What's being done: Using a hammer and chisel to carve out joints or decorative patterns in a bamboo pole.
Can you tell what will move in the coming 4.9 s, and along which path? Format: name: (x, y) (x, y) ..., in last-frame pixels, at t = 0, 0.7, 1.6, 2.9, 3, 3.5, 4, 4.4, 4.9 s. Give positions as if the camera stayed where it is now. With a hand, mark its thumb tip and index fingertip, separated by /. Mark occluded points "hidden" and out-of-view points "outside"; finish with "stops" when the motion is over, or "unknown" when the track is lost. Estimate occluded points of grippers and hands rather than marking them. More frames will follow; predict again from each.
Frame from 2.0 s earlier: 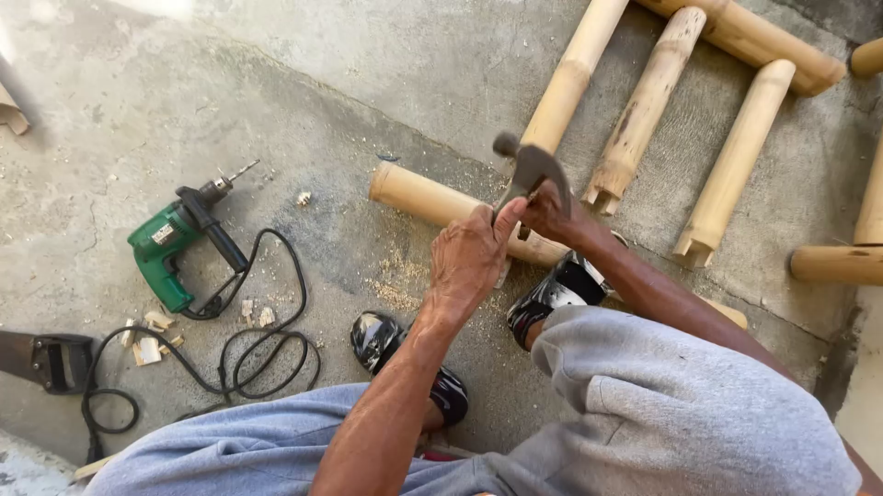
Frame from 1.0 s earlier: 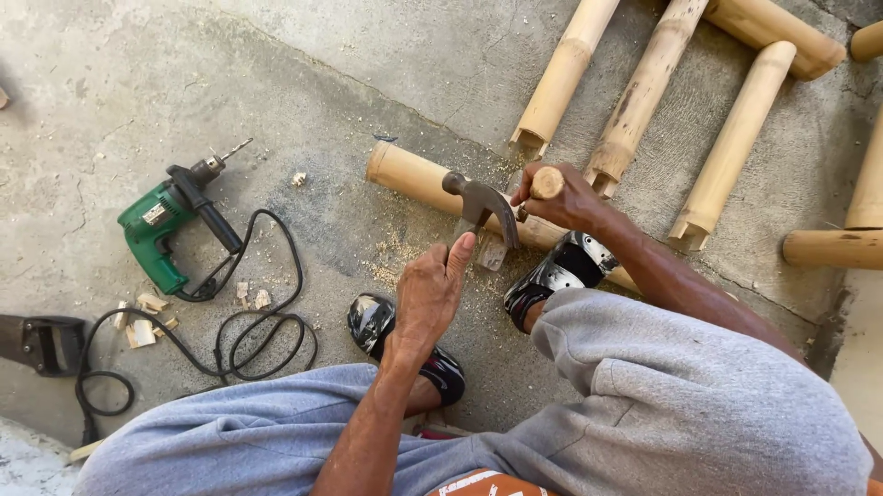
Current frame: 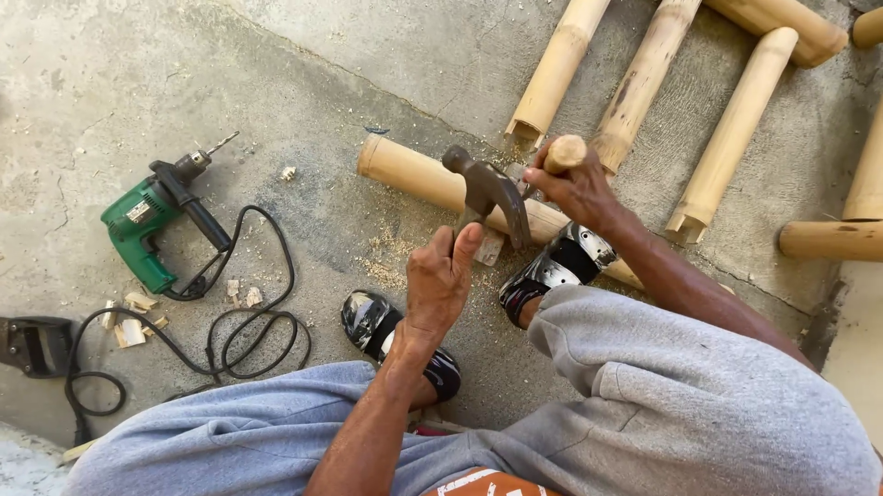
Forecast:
claw hammer: (476, 207) (514, 222) (497, 210) (542, 253) (549, 256) (492, 236) (434, 251) (426, 264) (480, 203)
wooden-handled chisel: (555, 161) (546, 194) (562, 198) (550, 223) (550, 216) (561, 193) (490, 277) (577, 180) (552, 186)
left hand: (470, 238)/(460, 265) (510, 241)/(483, 268) (491, 221)/(468, 256) (541, 256)/(497, 271) (548, 260)/(503, 270) (492, 238)/(469, 263) (444, 256)/(435, 290) (438, 259)/(432, 292) (497, 198)/(477, 231)
right hand: (530, 168)/(535, 168) (530, 185)/(522, 187) (529, 200)/(535, 206) (522, 218)/(530, 214) (519, 213)/(529, 208) (524, 198)/(531, 205) (477, 263)/(493, 268) (552, 168)/(545, 194) (524, 181)/(523, 202)

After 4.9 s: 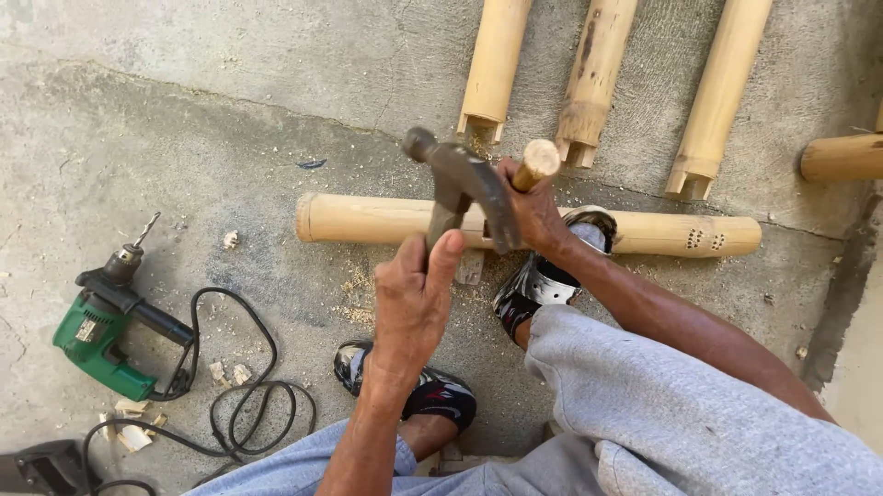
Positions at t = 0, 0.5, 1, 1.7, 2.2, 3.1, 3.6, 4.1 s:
claw hammer: (450, 207) (501, 197) (399, 246) (249, 349) outside (364, 287) (342, 284) (342, 284)
wooden-handled chisel: (528, 171) (522, 208) (440, 263) (303, 351) outside (358, 284) hidden hidden
carving knife with long wooden handle: hidden hidden hidden hidden hidden (308, 492) (343, 469) (313, 491)
left hand: (450, 247)/(440, 278) (509, 216)/(468, 248) (416, 224)/(426, 237) (283, 345)/(278, 346) outside (374, 323)/(357, 320) (323, 451)/(321, 468) (267, 468)/(283, 472)
right hand: (493, 173)/(499, 194) (486, 198)/(484, 202) (416, 311)/(390, 218) (597, 216)/(587, 179) (580, 250)/(591, 209) (581, 235)/(564, 203) unknown

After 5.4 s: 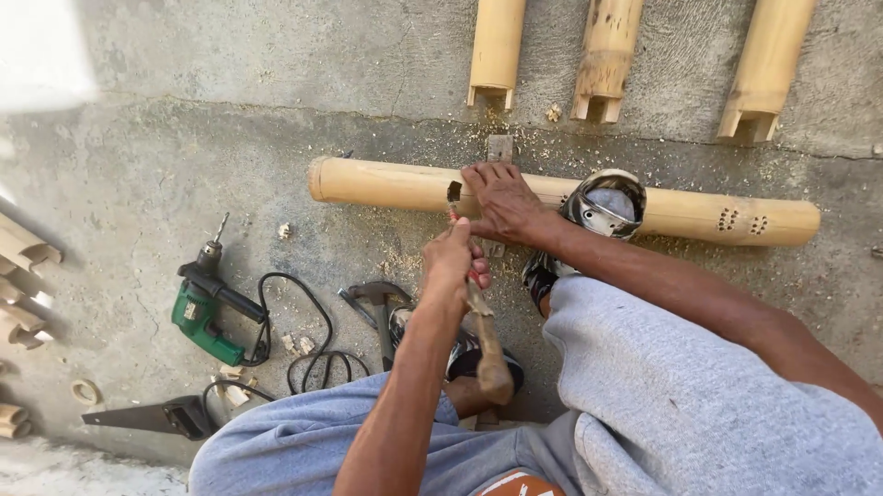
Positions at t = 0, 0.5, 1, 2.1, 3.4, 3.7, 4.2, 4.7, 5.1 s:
carving knife with long wooden handle: (477, 306) (470, 304) (440, 286) (505, 143) (419, 123) (441, 129) (523, 140) (432, 148) (481, 328)
left hand: (464, 222)/(474, 231) (463, 216)/(469, 226) (465, 217)/(466, 236) (518, 143)/(515, 144) (442, 116)/(447, 136) (477, 132)/(475, 149) (541, 141)/(533, 157) (464, 136)/(470, 154) (477, 274)/(491, 266)
right hand: (451, 231)/(466, 172) (452, 220)/(469, 172) (455, 224)/(473, 178) (468, 182)/(473, 176) (460, 178)/(452, 180) (489, 176)/(485, 184) (490, 202)/(497, 185) (480, 198)/(473, 186) (477, 244)/(474, 241)

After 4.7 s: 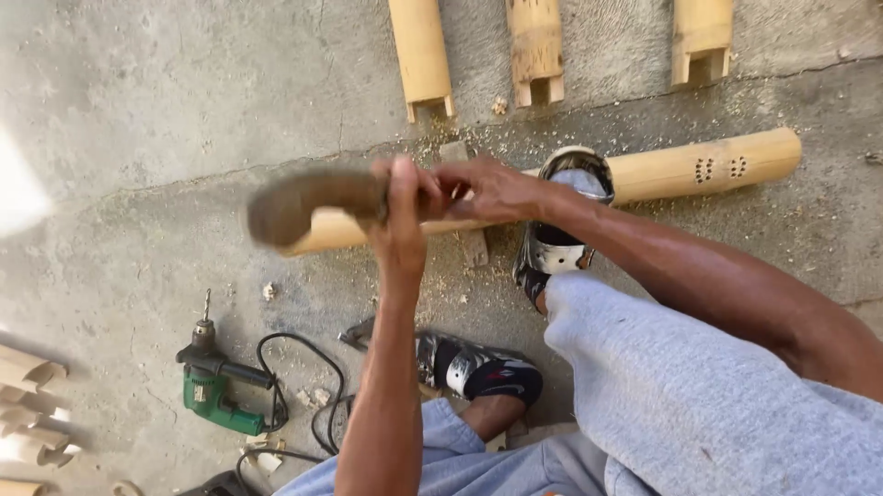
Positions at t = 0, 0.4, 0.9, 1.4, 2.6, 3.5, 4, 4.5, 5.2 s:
carving knife with long wooden handle: (366, 197) (471, 359) (495, 350) (490, 317) (404, 358) outside (469, 491) stops
bamboo pole with square slots and drilled holes: (535, 190) (535, 190) (535, 190) (535, 190) (535, 190) (535, 190) (535, 190) (553, 186) (479, 171)
small wooden support block: (466, 207) (466, 207) (466, 207) (466, 207) (466, 207) (466, 207) (466, 207) (466, 207) (439, 177)
left hand: (402, 167)/(415, 182) (456, 300)/(471, 286) (478, 266)/(476, 251) (485, 248)/(483, 232) (424, 276)/(436, 275) (432, 492)/outside (449, 460)/(442, 465) outside/(249, 495) (473, 234)/(441, 223)
right hand: (444, 216)/(434, 204) (452, 265)/(447, 262) (481, 250)/(488, 182) (458, 230)/(485, 184) (494, 225)/(480, 185) unknown

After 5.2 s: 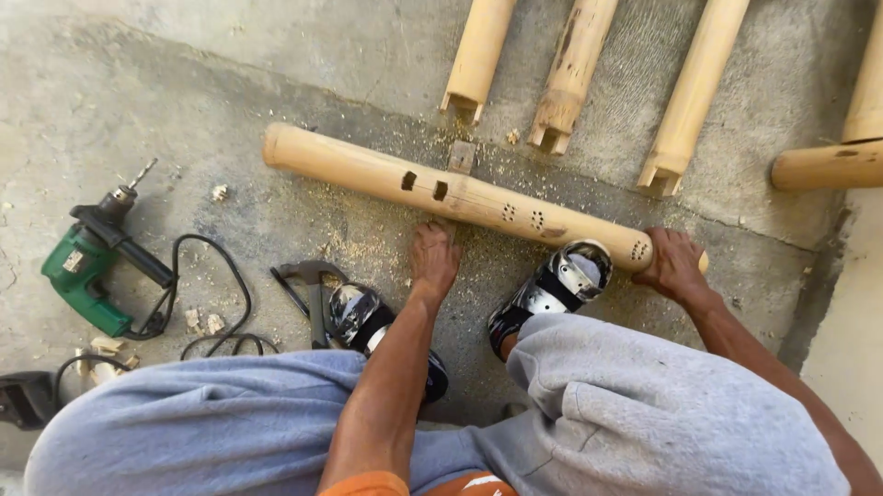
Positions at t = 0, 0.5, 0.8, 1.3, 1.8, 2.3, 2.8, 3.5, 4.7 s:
claw hammer: (316, 303) (316, 303) (316, 303) (316, 303) (319, 323) (161, 395) outside (338, 118) (423, 247)
wooden-handled chisel: (294, 295) (294, 295) (294, 295) (298, 317) (302, 338) (217, 459) outside (487, 53) (552, 92)
bamboo pole with square slots and drilled holes: (486, 203) (429, 189) (444, 184) stops
small wooden support block: (451, 196) (464, 199) (472, 192) stops
left hand: (459, 249)/(437, 231) (464, 253)/(442, 239) (437, 200)/(420, 203) (144, 373)/(142, 370) (347, 341)/(326, 349) (211, 410)/(210, 407) outside (394, 180)/(404, 195) (437, 286)/(428, 302)
right hand: (634, 283)/(645, 238) (605, 245)/(599, 217) (620, 240)/(619, 214) unknown

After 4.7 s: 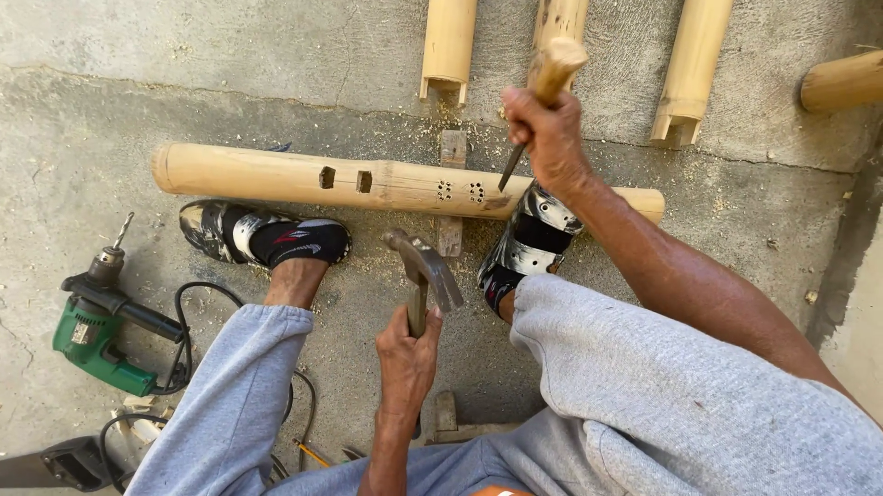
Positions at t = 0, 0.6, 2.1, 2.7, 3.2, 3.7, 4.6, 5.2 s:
claw hammer: (418, 289) (428, 294) (428, 292) (456, 202) (609, 134) (397, 236) (395, 264) (511, 201)
wooden-handled chisel: (538, 103) (504, 147) (542, 127) (542, 138) (544, 118) (513, 149) (532, 157) hidden
left hand: (436, 313)/(429, 328) (445, 315)/(435, 332) (445, 316)/(438, 335) (452, 244)/(445, 264) (582, 190)/(518, 184) (398, 263)/(407, 291) (389, 288)/(401, 315) (511, 236)/(463, 245)
right hand: (516, 92)/(522, 104) (464, 144)/(478, 151) (511, 115)/(521, 137) (500, 131)/(504, 151) (490, 164)/(488, 160) (476, 153)/(485, 171) (492, 148)/(508, 171) (478, 169)/(494, 182)

